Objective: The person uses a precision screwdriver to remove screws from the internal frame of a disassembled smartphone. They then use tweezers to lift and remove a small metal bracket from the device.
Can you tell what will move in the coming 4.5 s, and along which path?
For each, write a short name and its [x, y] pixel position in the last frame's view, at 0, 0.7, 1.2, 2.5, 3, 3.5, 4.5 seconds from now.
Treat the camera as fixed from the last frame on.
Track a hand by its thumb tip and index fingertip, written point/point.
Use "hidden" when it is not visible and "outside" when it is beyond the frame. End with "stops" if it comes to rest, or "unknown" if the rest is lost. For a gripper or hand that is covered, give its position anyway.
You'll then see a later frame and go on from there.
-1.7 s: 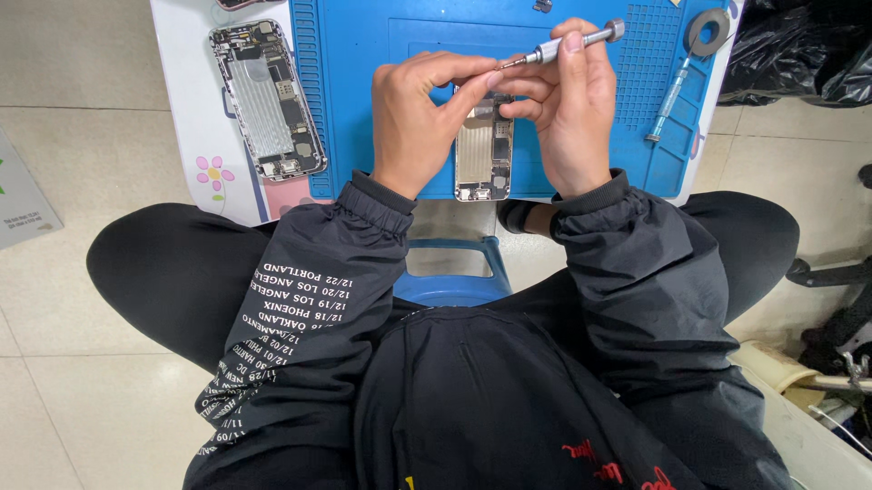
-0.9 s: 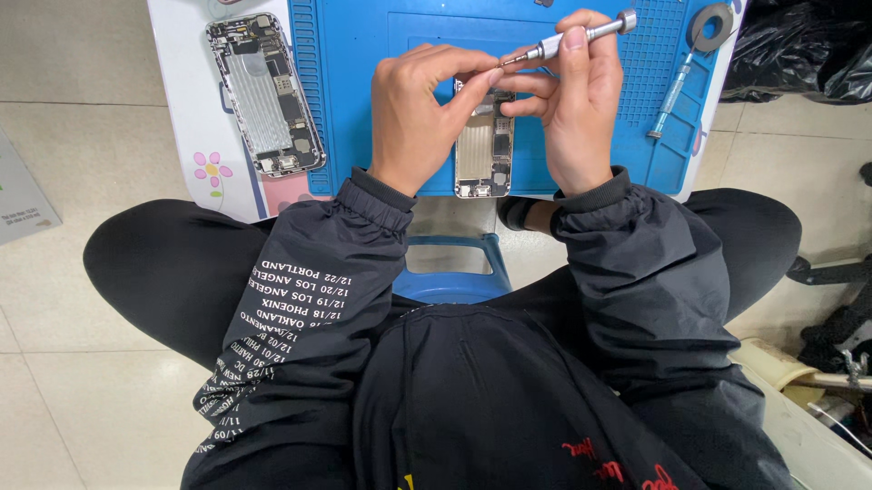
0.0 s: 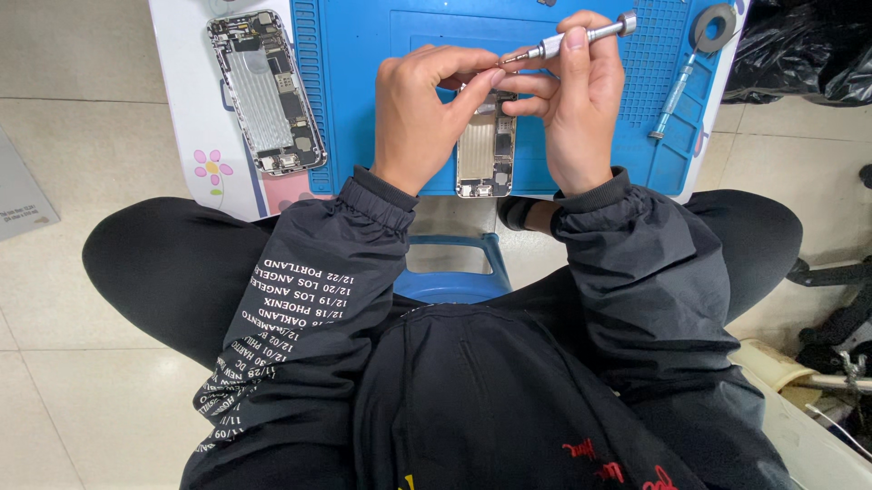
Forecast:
silver precision screwdriver: [564, 41] [564, 38] [540, 47] [525, 53] [524, 54] [523, 54] [508, 59]
left hand: [497, 70]/[500, 65] [467, 85]/[464, 84] [451, 70]/[458, 91] [452, 74]/[456, 87] [450, 70]/[456, 88] [454, 81]/[457, 88] [458, 79]/[457, 84]
right hand: [570, 45]/[559, 35] [551, 50]/[549, 27] [519, 55]/[522, 40] [503, 61]/[506, 52] [503, 60]/[506, 53] [501, 61]/[504, 52] [482, 70]/[514, 27]

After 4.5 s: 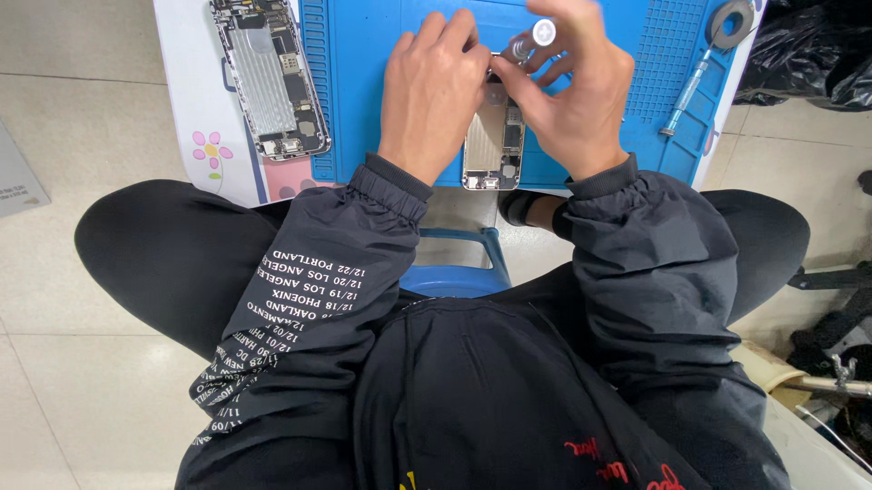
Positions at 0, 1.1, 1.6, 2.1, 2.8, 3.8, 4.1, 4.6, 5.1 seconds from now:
left hand: [469, 66]/[467, 71] [452, 64]/[460, 85] [449, 69]/[458, 89] [455, 84]/[463, 92] [452, 86]/[464, 89] [482, 89]/[483, 63] [484, 82]/[471, 69] [487, 86]/[475, 69] [488, 88]/[483, 66]
right hand: [496, 57]/[533, 11] [521, 31]/[517, 30] [501, 48]/[513, 31] [494, 39]/[526, 39] [499, 40]/[520, 45] [495, 48]/[507, 41] [482, 40]/[501, 20] [489, 34]/[516, 22] [503, 18]/[547, 46]

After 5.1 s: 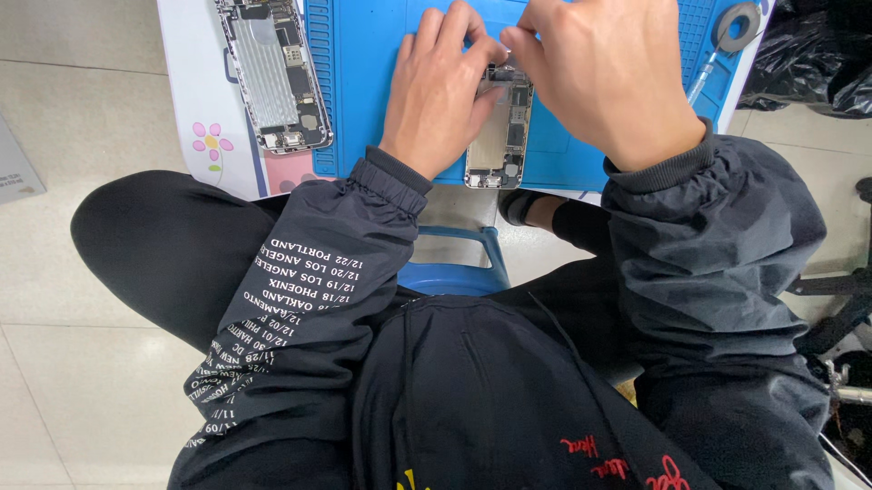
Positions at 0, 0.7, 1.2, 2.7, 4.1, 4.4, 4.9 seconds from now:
silver precision screwdriver: hidden hidden [531, 46] [532, 46] [570, 41] [556, 48] [553, 50]
left hand: [496, 85]/[492, 62] [494, 85]/[486, 64] [493, 83]/[483, 65] [485, 61]/[475, 72] [463, 55]/[474, 68] [464, 58]/[477, 64] [467, 53]/[477, 61]
right hand: [515, 14]/[558, 42] [502, 29]/[545, 36] [514, 29]/[523, 12] [517, 30]/[522, 14] [539, 39]/[558, 15] [525, 46]/[541, 24] [524, 46]/[536, 28]

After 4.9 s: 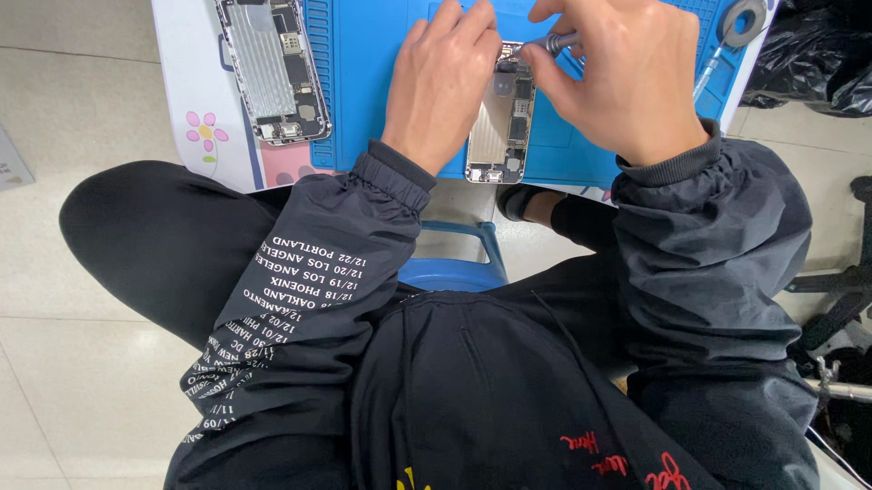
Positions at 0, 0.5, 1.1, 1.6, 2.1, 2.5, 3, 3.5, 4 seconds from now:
silver precision screwdriver: [559, 42] [560, 41] [558, 41] [559, 41] [559, 46] [541, 52] [546, 46] [536, 41] [534, 41]
right hand: [529, 38]/[542, 19] [533, 39]/[546, 22] [533, 41]/[547, 21] [532, 40]/[550, 21] [526, 24]/[558, 33] [529, 49]/[536, 47] [520, 42]/[529, 32] [518, 30]/[532, 30] [507, 26]/[537, 29]

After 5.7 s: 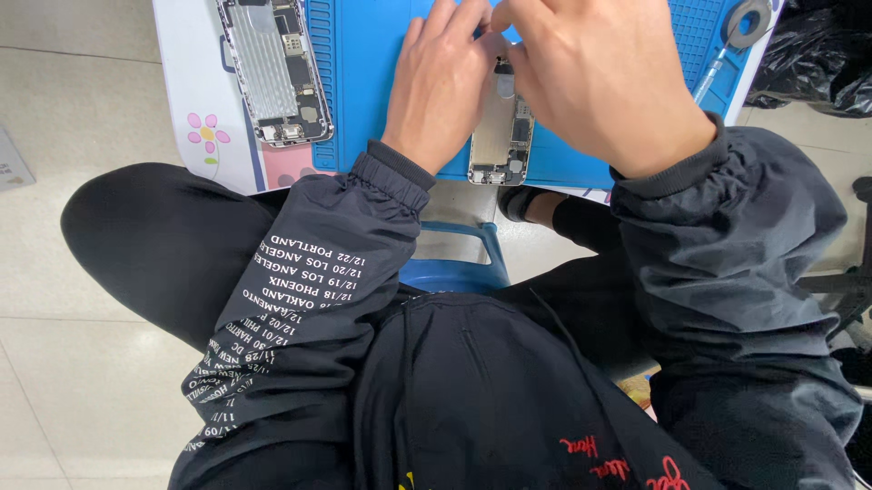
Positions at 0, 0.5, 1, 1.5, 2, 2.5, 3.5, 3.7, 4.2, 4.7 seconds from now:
silver precision screwdriver: hidden hidden hidden hidden hidden hidden hidden hidden [660, 30] [669, 2]
left hand: [475, 54]/[485, 62] [482, 46]/[486, 57] [471, 50]/[489, 60] [476, 49]/[486, 59] [465, 98]/[473, 86] [497, 125]/[483, 72] [498, 123]/[486, 63] [501, 124]/[488, 58] [503, 126]/[492, 54] [508, 137]/[492, 64]
right hand: [512, 25]/[514, 9] [505, 15]/[539, 24] [524, 21]/[533, 10] [513, 23]/[536, 14] [510, 18]/[547, 38] [507, 27]/[540, 21] [507, 43]/[524, 28] [518, 52]/[524, 20] [656, 17]/[663, 8] outside

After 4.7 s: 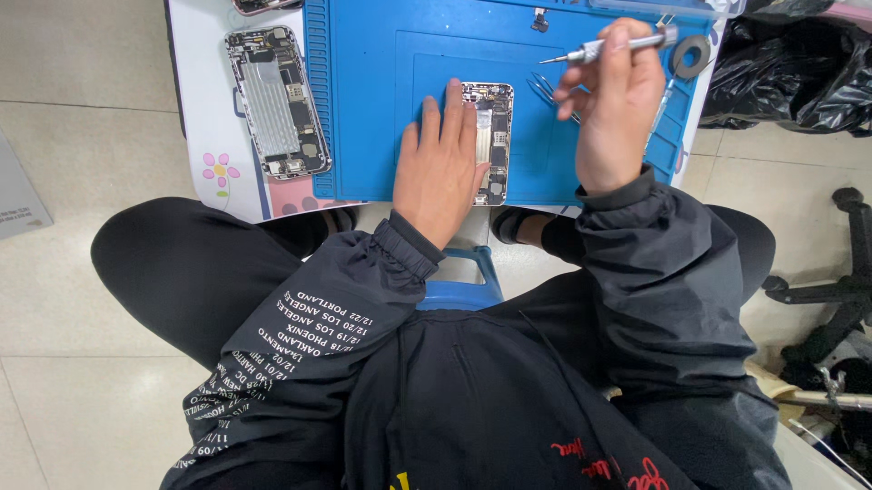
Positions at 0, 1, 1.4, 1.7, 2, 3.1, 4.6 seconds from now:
silver precision screwdriver: [606, 48] [539, 61] [538, 64] [536, 63] [535, 65] [610, 67] [576, 116]
left hand: [487, 164]/[468, 103] [449, 56]/[436, 61] [444, 47]/[433, 58] [444, 45]/[428, 55] [422, 54]/[429, 63] [479, 92]/[484, 122] [485, 103]/[513, 119]
right hand: [611, 41]/[595, 45] [522, 54]/[534, 52] [519, 58]/[531, 55] [514, 62]/[526, 56] [515, 63]/[526, 56] [600, 64]/[596, 57] [544, 115]/[547, 99]

